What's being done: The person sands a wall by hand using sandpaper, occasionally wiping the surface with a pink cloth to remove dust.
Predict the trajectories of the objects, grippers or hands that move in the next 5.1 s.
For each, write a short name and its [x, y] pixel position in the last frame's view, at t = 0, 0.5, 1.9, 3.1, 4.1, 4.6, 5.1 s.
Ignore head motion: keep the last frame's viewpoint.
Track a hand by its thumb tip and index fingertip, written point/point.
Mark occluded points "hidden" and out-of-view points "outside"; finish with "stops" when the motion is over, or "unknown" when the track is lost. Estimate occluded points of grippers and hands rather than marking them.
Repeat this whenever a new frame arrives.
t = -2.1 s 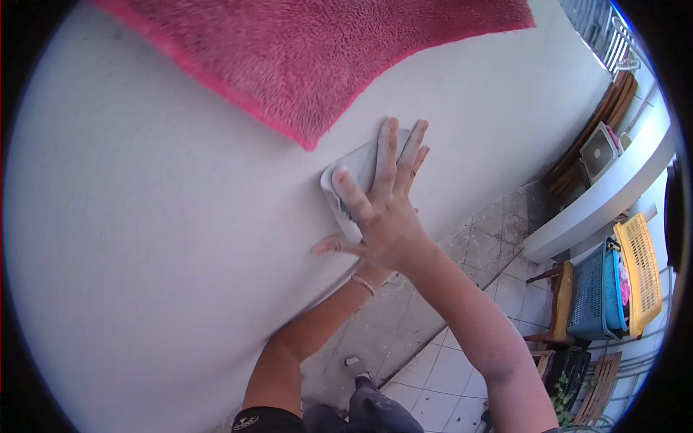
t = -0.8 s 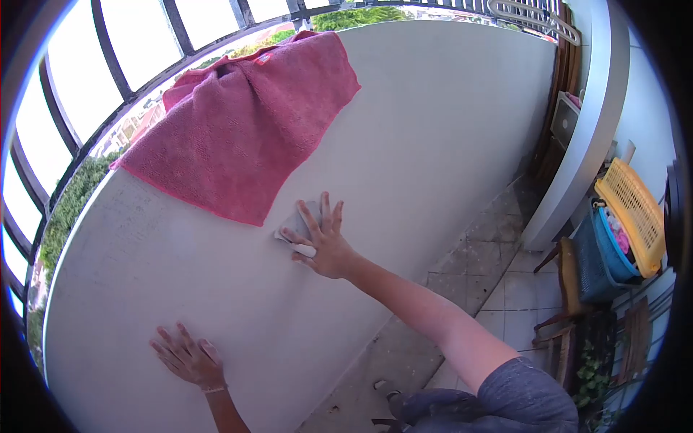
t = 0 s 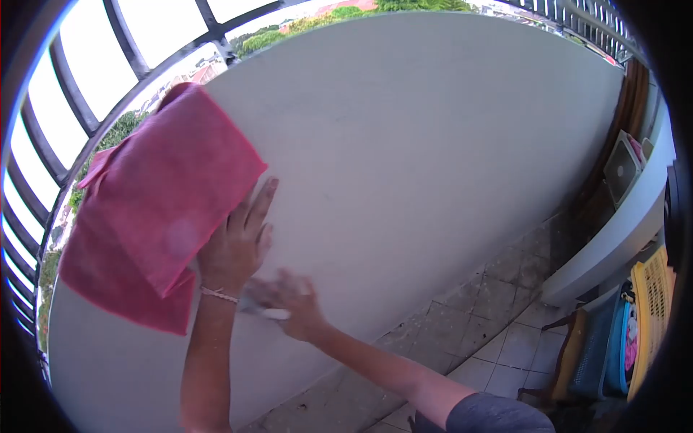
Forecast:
white sanding block with sandpaper: [266, 299] [407, 224] [384, 223] [441, 204] [400, 197] [419, 176] [375, 215]
left hand: [264, 226]/[270, 183] [288, 224]/[273, 189] [285, 228]/[275, 196] [280, 228]/[271, 197] stops
right hand: [265, 315]/[252, 292] [396, 225]/[412, 207] [380, 225]/[406, 205] [446, 192]/[457, 193] [391, 194]/[419, 182] [413, 171]/[437, 158] [375, 209]/[403, 191]

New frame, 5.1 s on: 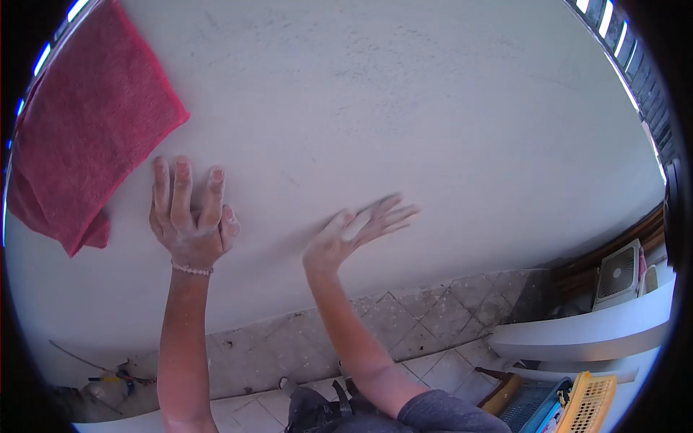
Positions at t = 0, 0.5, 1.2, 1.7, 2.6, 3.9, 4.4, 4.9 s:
white sanding block with sandpaper: [363, 220] [347, 233] [458, 377] [478, 392] [90, 347] hidden [44, 277] [371, 378]
left hand: [226, 209]/[217, 166] [220, 206]/[219, 164] [352, 231]/[387, 202] [276, 289]/[292, 270] unknown
right hand: [365, 215]/[412, 204] [335, 229]/[372, 213] [446, 382]/[458, 363] [474, 384]/[492, 372] [113, 369]/[93, 356] unknown

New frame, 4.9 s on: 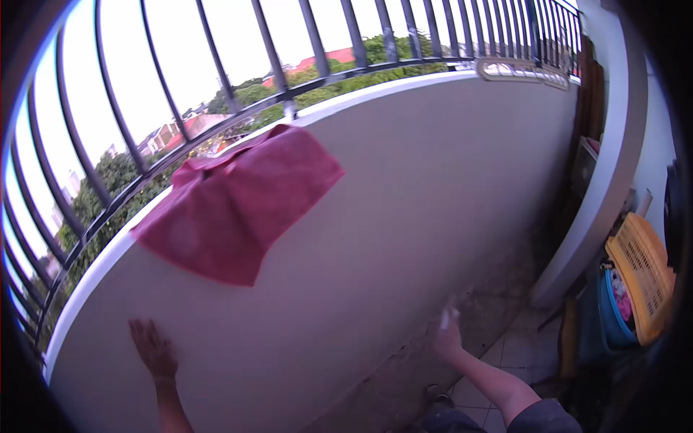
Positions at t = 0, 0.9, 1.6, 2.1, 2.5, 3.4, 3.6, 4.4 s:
white sanding block with sandpaper: [447, 317] [461, 266] [437, 194] [390, 228] [361, 250] [500, 285] [493, 291] [386, 213]
left hand: [162, 338]/[151, 319] [378, 236]/[397, 218] [260, 275]/[255, 257] [261, 272]/[240, 264] [259, 275]/[236, 266] [362, 221]/[364, 192] [361, 238]/[370, 210] [360, 175]/[370, 145]
right hand: [440, 324]/[447, 300] [454, 273]/[464, 258] [427, 196]/[440, 183] [380, 235]/[380, 216] [356, 268]/[346, 246] [496, 284]/[497, 273] [492, 290]/[491, 279] [387, 227]/[380, 203]

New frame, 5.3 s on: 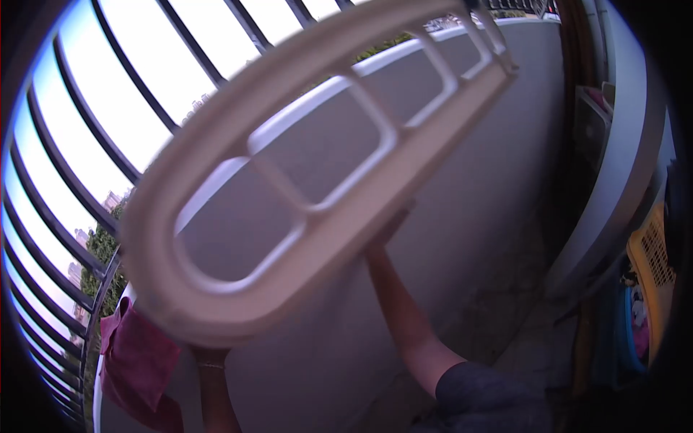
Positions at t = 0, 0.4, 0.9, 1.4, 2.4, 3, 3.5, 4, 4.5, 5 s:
white sanding block with sandpaper: [376, 279] [409, 261] [407, 263] [403, 256] [393, 263] [423, 234] [374, 266] [384, 255] [406, 246] [419, 246]
left hand: [221, 321]/[215, 289] [273, 273]/[264, 230] [342, 240]/[355, 199] [363, 218]/[368, 187] [348, 242]/[334, 207] [354, 243]/[342, 213] [269, 266]/[299, 228] [286, 238]/[315, 228] [317, 228]/[326, 223] [325, 228]/[331, 223]
right hand: [377, 206]/[394, 191] [399, 257]/[414, 246] [386, 264]/[398, 247] [389, 260]/[400, 239] [385, 269]/[397, 251] [410, 238]/[426, 224] [355, 281]/[351, 263] [370, 259]/[369, 242] [399, 245]/[404, 226] [415, 245]/[420, 229]

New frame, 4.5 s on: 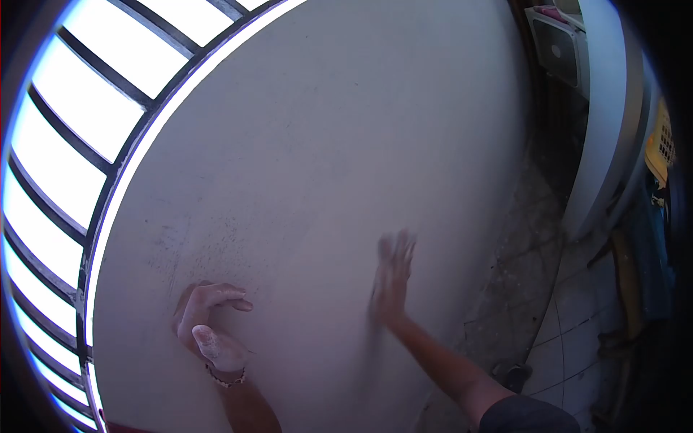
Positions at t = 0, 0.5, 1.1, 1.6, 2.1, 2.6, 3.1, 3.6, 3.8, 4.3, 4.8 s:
white sanding block with sandpaper: [387, 263] [406, 253] [421, 213] [427, 198] [432, 184] [438, 164] [440, 155] [431, 134] [378, 241] [369, 289] [368, 299]
left hand: [189, 327]/[234, 293] [204, 321]/[242, 289] [290, 258]/[282, 209] [302, 232]/[308, 170] [309, 231]/[310, 173] [308, 234]/[318, 173] [333, 221]/[326, 172] [327, 245]/[345, 195] [339, 235]/[340, 179] [352, 238]/[335, 186] [349, 246]/[335, 174]
right hand: [377, 265]/[375, 237] [401, 254]/[401, 229] [409, 219]/[419, 195] [417, 201]/[424, 178] [426, 186]/[425, 166] [425, 171]/[430, 151] [426, 163]/[431, 143] [417, 152]/[425, 128] [364, 261]/[350, 240] [367, 292]/[347, 301] [349, 318]/[339, 298]

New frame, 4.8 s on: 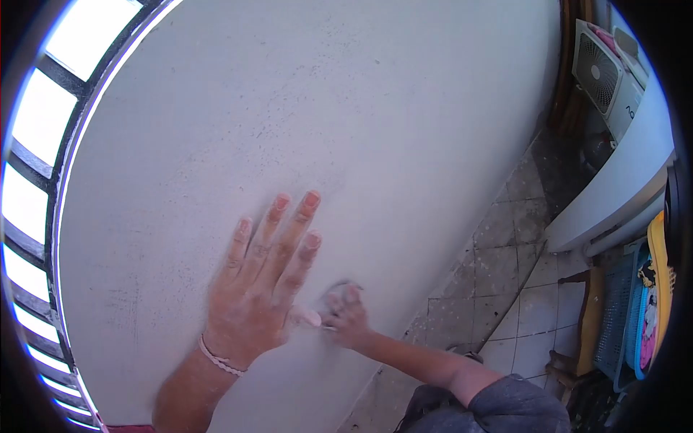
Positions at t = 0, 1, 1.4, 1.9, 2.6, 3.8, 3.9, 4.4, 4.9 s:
white sanding block with sandpaper: [340, 303] [350, 262] [355, 239] [378, 241] [403, 243] [453, 147] [473, 159] [476, 97] [459, 110]
left hand: [328, 321]/[321, 223] [330, 325]/[349, 276] [325, 330]/[335, 277] [327, 331]/[332, 272] [335, 333]/[313, 268] [307, 286]/[315, 242] [314, 276]/[323, 231] [396, 161]/[395, 124] [429, 157]/[406, 141]
right hand: [318, 317]/[310, 301] [297, 279]/[313, 240] [324, 270]/[346, 232] [283, 287]/[306, 242] [384, 243]/[401, 214] [444, 157]/[454, 131] [458, 170]/[474, 144] [458, 94]/[487, 81] [446, 117]/[440, 93]

